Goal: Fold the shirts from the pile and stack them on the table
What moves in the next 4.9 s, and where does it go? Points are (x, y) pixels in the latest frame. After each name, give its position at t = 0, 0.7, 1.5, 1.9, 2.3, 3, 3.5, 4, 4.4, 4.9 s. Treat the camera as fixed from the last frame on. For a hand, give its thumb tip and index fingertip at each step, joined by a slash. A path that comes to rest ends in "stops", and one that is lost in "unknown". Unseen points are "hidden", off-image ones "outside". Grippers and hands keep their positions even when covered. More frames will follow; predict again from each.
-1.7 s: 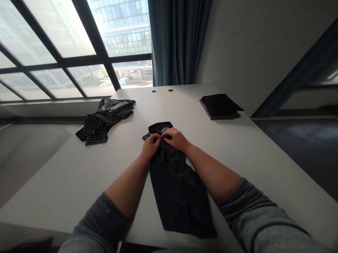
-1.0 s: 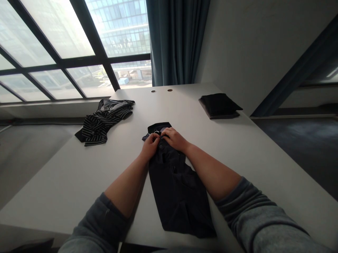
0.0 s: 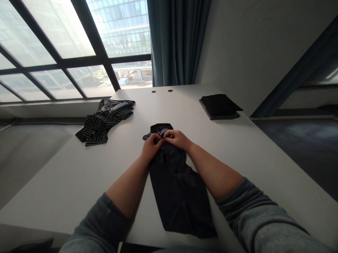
navy polo shirt with white trim: (173, 173) (173, 173) (173, 172) (172, 171) (171, 170) (172, 172) (172, 168) (166, 161) stops
left hand: (162, 140)/(161, 140) (159, 138)/(157, 134) (149, 132)/(150, 127) (150, 131)/(151, 130) (145, 121)/(143, 117) (154, 136)/(155, 132) (144, 133)/(149, 132) (135, 128)/(138, 127) (142, 140)/(141, 138) (115, 136)/(115, 137)
right hand: (165, 139)/(164, 138) (170, 135)/(166, 133) (170, 132)/(166, 125) (171, 129)/(170, 128) (180, 115)/(181, 114) (184, 127)/(181, 127) (188, 127)/(185, 127) (199, 119)/(194, 119) (187, 138)/(184, 135) (195, 133)/(190, 132)

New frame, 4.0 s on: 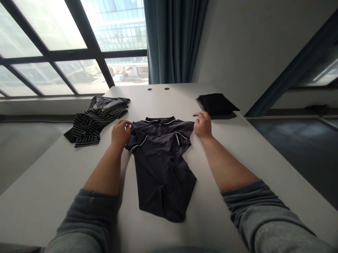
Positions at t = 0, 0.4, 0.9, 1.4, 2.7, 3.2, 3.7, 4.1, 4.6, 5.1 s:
navy polo shirt with white trim: (163, 163) (161, 164) (160, 163) (163, 163) (173, 190) (170, 190) (169, 170) (173, 158) (173, 154) (168, 156)
left hand: (130, 129)/(133, 127) (137, 141)/(136, 139) (108, 137)/(107, 138) (108, 134)/(108, 133) outside/(126, 239) (128, 251)/(123, 238) (160, 147)/(158, 140) (162, 127)/(156, 122) (157, 123)/(152, 119) (130, 130)/(126, 127)
right hand: (196, 119)/(191, 119) (184, 139)/(181, 135) (192, 134)/(187, 132) (220, 135)/(213, 130) (247, 251)/(238, 235) (227, 247)/(218, 235) (183, 147)/(181, 140) (181, 127)/(183, 120) (183, 122)/(185, 119) (202, 133)/(201, 126)

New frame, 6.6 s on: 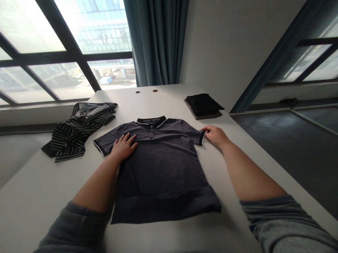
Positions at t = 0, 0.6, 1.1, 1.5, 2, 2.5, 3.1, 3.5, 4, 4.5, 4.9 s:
navy polo shirt with white trim: (160, 160) (159, 160) (161, 162) (166, 161) (167, 161) (164, 161) (165, 160) (163, 156) (161, 155) (158, 158) (158, 172)
left hand: (137, 143)/(135, 135) (137, 143)/(135, 135) (168, 134)/(168, 133) (187, 127)/(187, 121) (192, 129)/(188, 120) (166, 121)/(163, 116) (161, 123)/(157, 118) (159, 120)/(157, 115) (128, 159)/(125, 149) (122, 215)/(125, 210) outside
right hand: (205, 133)/(200, 132) (210, 129)/(203, 127) (206, 128)/(203, 127) (199, 144)/(196, 141) (195, 140)/(194, 140) (197, 138)/(199, 130) (196, 136)/(195, 128) (192, 142)/(189, 133) (196, 143)/(191, 133) (196, 198)/(192, 190) (213, 212)/(201, 208)

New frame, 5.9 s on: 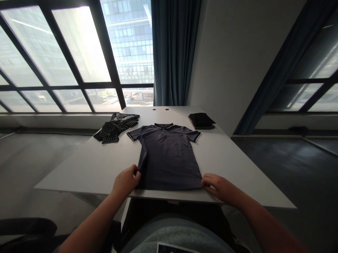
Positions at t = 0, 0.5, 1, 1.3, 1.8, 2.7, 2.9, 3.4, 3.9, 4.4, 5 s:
left hand: (137, 172)/(137, 173) (117, 184)/(113, 187) (137, 145)/(137, 145) (139, 137)/(138, 135) (134, 139)/(134, 136) (140, 139)/(136, 140) (139, 140)/(136, 141) (137, 137)/(136, 139) stops
right hand: (205, 186)/(205, 191) (211, 189)/(211, 194) (193, 149)/(191, 147) (195, 140)/(193, 139) (195, 140)/(195, 139) (190, 141)/(190, 140) (188, 141)/(189, 141) (188, 140)/(190, 141) (189, 139)/(190, 140) (188, 141)/(185, 138) (187, 141)/(186, 137)

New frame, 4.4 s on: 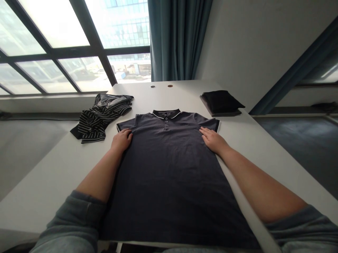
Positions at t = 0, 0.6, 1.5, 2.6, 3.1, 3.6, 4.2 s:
left hand: (132, 134)/(132, 131) (132, 134)/(130, 132) (131, 133)/(130, 135) (135, 136)/(136, 129) (131, 135)/(129, 136) (121, 134)/(120, 137) (124, 172)/(126, 167)
right hand: (202, 135)/(197, 130) (201, 136)/(198, 129) (204, 131)/(205, 134) (201, 134)/(197, 128) (205, 131)/(201, 129) (208, 135)/(203, 131) (217, 184)/(209, 178)

